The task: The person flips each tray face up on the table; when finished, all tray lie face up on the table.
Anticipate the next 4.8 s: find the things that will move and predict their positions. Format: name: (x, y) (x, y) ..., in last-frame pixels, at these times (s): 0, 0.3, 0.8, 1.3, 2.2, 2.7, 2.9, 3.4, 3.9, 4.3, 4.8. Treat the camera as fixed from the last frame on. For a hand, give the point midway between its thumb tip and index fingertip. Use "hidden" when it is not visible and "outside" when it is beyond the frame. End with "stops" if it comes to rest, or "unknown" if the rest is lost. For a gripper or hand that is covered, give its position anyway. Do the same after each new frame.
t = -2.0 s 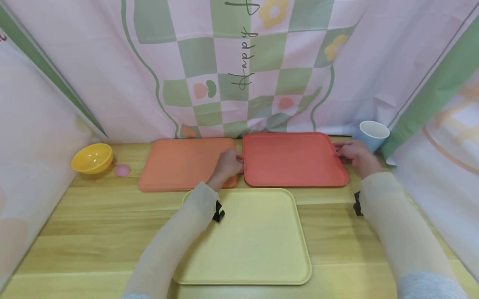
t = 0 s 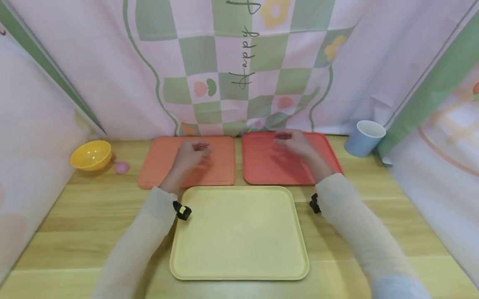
orange tray: (189, 161) (189, 161) (189, 161) (189, 161) (189, 161) (189, 161) (189, 159) (187, 158) (185, 154) (186, 151) (189, 148)
left hand: (221, 147) (209, 147) (190, 146) (171, 149) (161, 149) (159, 152) (159, 153) (155, 152) (153, 150) (152, 149) (158, 149)
right hand: (284, 137) (272, 138) (258, 141) (250, 143) (240, 147) (239, 148) (239, 148) (237, 146) (237, 142) (238, 137) (238, 126)

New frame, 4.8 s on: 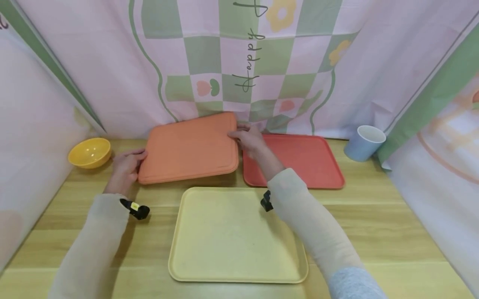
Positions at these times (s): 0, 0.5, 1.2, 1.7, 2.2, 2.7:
orange tray: (190, 149) (196, 145) (203, 138) (202, 134) (205, 128) (203, 129)
left hand: (159, 149) (166, 151) (176, 149) (194, 127) (233, 139) (235, 136)
right hand: (240, 128) (243, 119) (244, 105) (241, 102) (236, 102) (234, 103)

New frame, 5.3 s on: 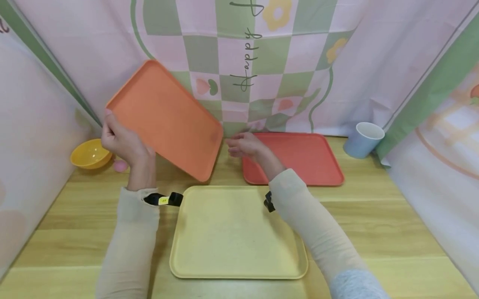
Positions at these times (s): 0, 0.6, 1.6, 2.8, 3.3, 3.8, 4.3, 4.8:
orange tray: (166, 120) (170, 120) (180, 125) (191, 142) (190, 147) (190, 152) (189, 155) (188, 157)
left hand: (125, 121) (121, 115) (130, 132) (148, 150) (149, 156) (151, 161) (152, 164) (152, 166)
right hand: (238, 140) (236, 142) (245, 134) (250, 137) (248, 141) (246, 145) (244, 149) (243, 151)

